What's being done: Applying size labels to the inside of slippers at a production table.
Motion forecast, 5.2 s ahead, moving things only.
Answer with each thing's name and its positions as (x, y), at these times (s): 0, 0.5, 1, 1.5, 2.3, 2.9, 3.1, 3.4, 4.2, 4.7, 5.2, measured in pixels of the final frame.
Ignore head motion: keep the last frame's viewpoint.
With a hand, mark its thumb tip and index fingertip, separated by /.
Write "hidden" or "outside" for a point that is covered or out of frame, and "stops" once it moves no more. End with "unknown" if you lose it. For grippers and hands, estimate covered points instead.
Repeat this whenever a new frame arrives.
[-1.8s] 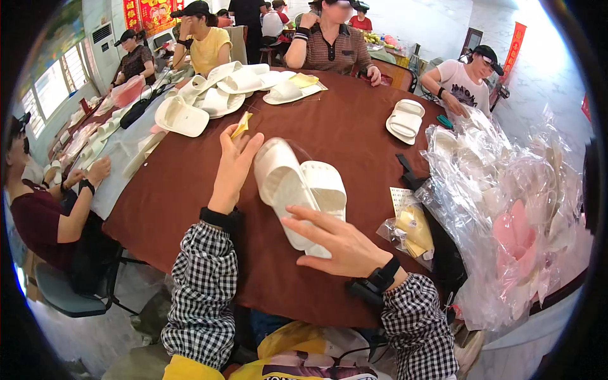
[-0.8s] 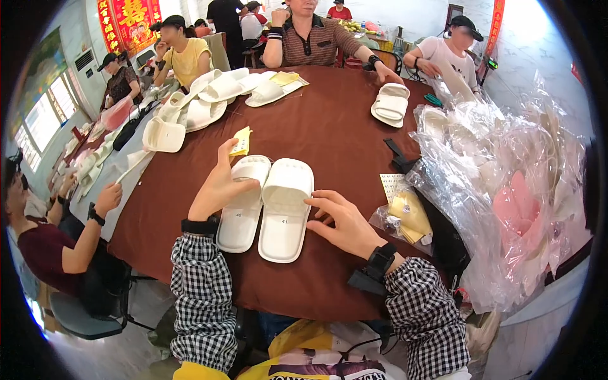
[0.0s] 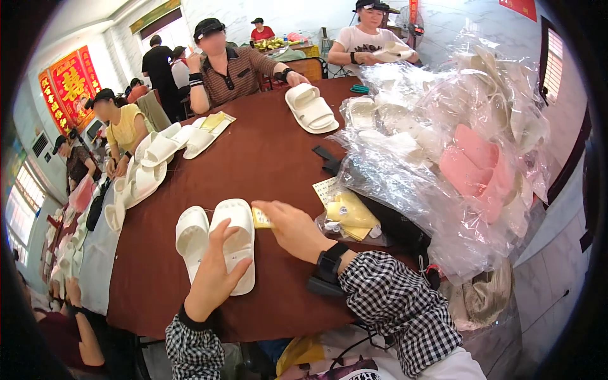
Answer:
white slipper: (193, 239) (176, 242) (121, 245) (109, 241) (109, 241) hidden hidden hidden hidden hidden hidden
white slipper: (236, 242) (209, 232) (139, 233) (120, 237) stops
yellow size label sheet: (261, 218) (262, 224) (273, 227) (274, 225) (256, 223) (232, 211) (231, 210) (232, 211) (237, 212) (238, 213) (227, 217)
left hand: (254, 268)/(233, 225) (223, 274)/(223, 250) (154, 257)/(154, 242) (156, 245)/(151, 235) (249, 222)/(257, 218) (227, 206)/(227, 204) (224, 204)/(226, 201) (225, 205)/(226, 202) (230, 206)/(232, 207) (231, 207)/(232, 209) (220, 210)/(221, 210)
right hand: (274, 227)/(256, 203) (271, 227)/(261, 214) (277, 233)/(266, 222) (276, 231)/(267, 221) (266, 236)/(265, 221) (534, 215)/(528, 203) (536, 213)/(535, 207) (521, 209)/(521, 208) (482, 170)/(486, 174) (513, 165)/(517, 164) (525, 149)/(524, 152)

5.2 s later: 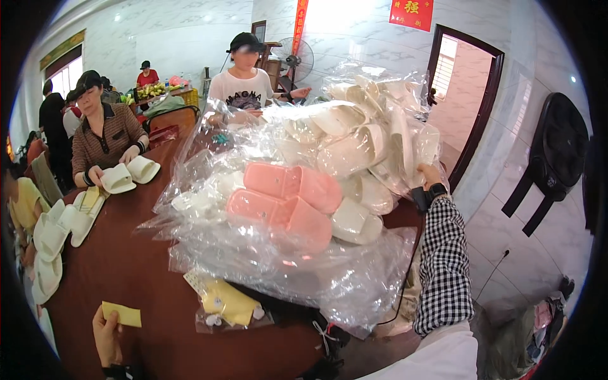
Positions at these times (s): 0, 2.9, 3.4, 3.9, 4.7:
yellow size label sheet: (122, 314) hidden hidden hidden (105, 302)
dusty pink slipper: hidden (333, 371) outside (472, 284) (154, 90)
dusty pink slipper: hidden outside outside (457, 304) (174, 168)
clear plastic bag: hidden (342, 379) outside (467, 293) (157, 131)
right hand: (414, 163)/(414, 166) (349, 364)/(354, 359) (398, 370)/(399, 369) (497, 286)/(492, 289) (291, 30)/(258, 29)

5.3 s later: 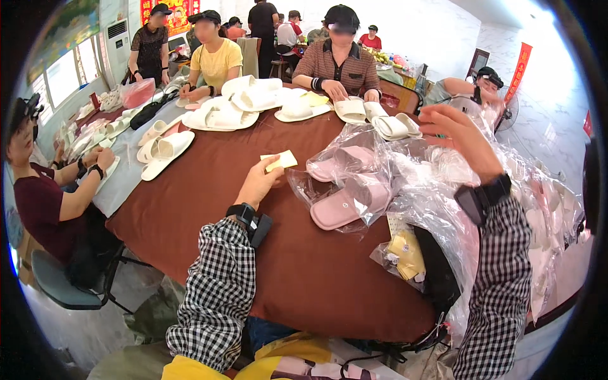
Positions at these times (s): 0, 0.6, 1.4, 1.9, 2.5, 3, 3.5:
yellow size label sheet: (279, 161) (289, 161) (243, 152) (272, 157) (327, 169) (360, 168) (334, 174)
dusty pink slipper: (344, 163) (345, 168) (344, 125) (359, 162) stops
dusty pink slipper: (351, 201) (353, 211) (325, 196) (339, 206) stops
clear plastic bag: (344, 180) (346, 184) (343, 145) (376, 56) (340, 202) (325, 124) (315, 135)
left hand: (279, 166)/(277, 155) (295, 180)/(287, 154) (259, 171)/(240, 151) (288, 172)/(268, 152) (331, 202)/(332, 163) (354, 205)/(352, 170) (320, 173)/(323, 173)
right hand: (437, 116)/(423, 113) (379, 156)/(381, 158) (398, 61)/(392, 65) (454, 10)/outside (462, 148)/(451, 128) (395, 184)/(405, 154) (396, 169)/(409, 140)

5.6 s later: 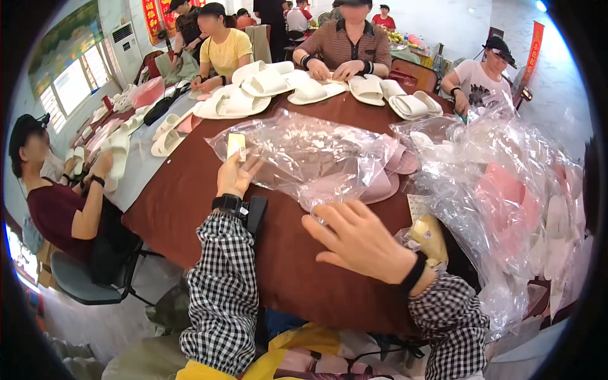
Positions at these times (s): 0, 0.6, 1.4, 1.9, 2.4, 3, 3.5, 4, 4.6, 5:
yellow size label sheet: (237, 146) (239, 145) (263, 132) (256, 119) (328, 31) (531, 75) (441, 132) (434, 134) (359, 133) (371, 170)
clear plastic bag: (309, 157) (313, 169) (314, 163) (306, 144) (392, 66) (515, 169) (471, 245) (474, 234) (453, 257) (453, 257)
bagged coral pink slippers: (505, 209) (505, 209) (505, 209) (505, 209) (499, 206) hidden (574, 191) (537, 179) (495, 199) (495, 199)
left hand: (239, 150)/(246, 146) (233, 149)/(241, 145) (253, 143)/(271, 135) (250, 131)/(263, 120) (280, 26)/(300, 8) (525, 102)/(535, 92) (458, 181)/(449, 140) (464, 167)/(438, 142) (349, 155)/(357, 148) (356, 180)/(367, 184)
right hand: (325, 249)/(314, 215) (327, 252)/(326, 247) (489, 260)/(499, 234) (492, 270)/(490, 245) (522, 189)/(522, 186) unknown

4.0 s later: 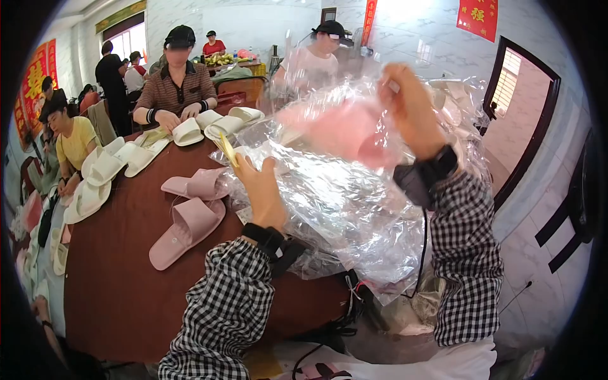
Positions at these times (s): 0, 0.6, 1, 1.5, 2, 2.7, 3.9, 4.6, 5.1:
yellow size label sheet: (229, 150) (163, 188) (178, 215) (213, 177) (209, 181) (195, 184) (204, 223) (210, 206) (171, 245)
dusty pink slipper: (198, 185) (198, 185) (198, 185) (198, 185) (173, 191) (165, 222) (161, 256) (168, 266) (166, 275)
dusty pink slipper: (187, 232) (187, 232) (187, 232) (187, 232) (193, 230) (198, 250) (198, 251) (194, 262) (194, 262)
clear plastic bag: (323, 209) (309, 231) stops
bagged coral pink slippers: (342, 128) (318, 186) stops
left hand: (268, 162)/(241, 153) (163, 211)/(168, 201) (175, 229)/(182, 228) (146, 221)/(150, 213) (189, 257)/(186, 227) (152, 245)/(146, 229) (153, 248)/(140, 220) (159, 261)/(147, 229) (172, 247)/(169, 226)
right hand: (390, 78)/(382, 77) (350, 117)/(338, 110) (186, 219)/(175, 199) (213, 176)/(220, 175) (204, 193)/(215, 172) (195, 191)/(190, 182) (204, 228)/(190, 215) (195, 217)/(197, 193) (177, 241)/(158, 217)

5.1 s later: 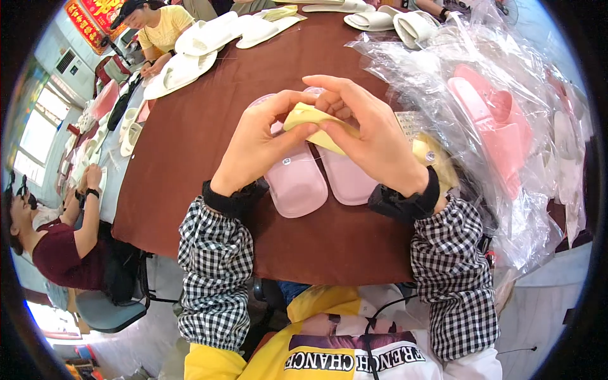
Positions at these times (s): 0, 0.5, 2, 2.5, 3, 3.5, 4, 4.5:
yellow size label sheet: (316, 127) (315, 114) (308, 113) (314, 112) stops
left hand: (315, 130)/(317, 102) (302, 111)/(302, 86) (304, 123)/(305, 98) (309, 124)/(308, 110) stops
right hand: (328, 124)/(313, 83) (336, 117)/(328, 96) (330, 124)/(325, 99) (329, 126)/(330, 114) (329, 127)/(334, 112) stops

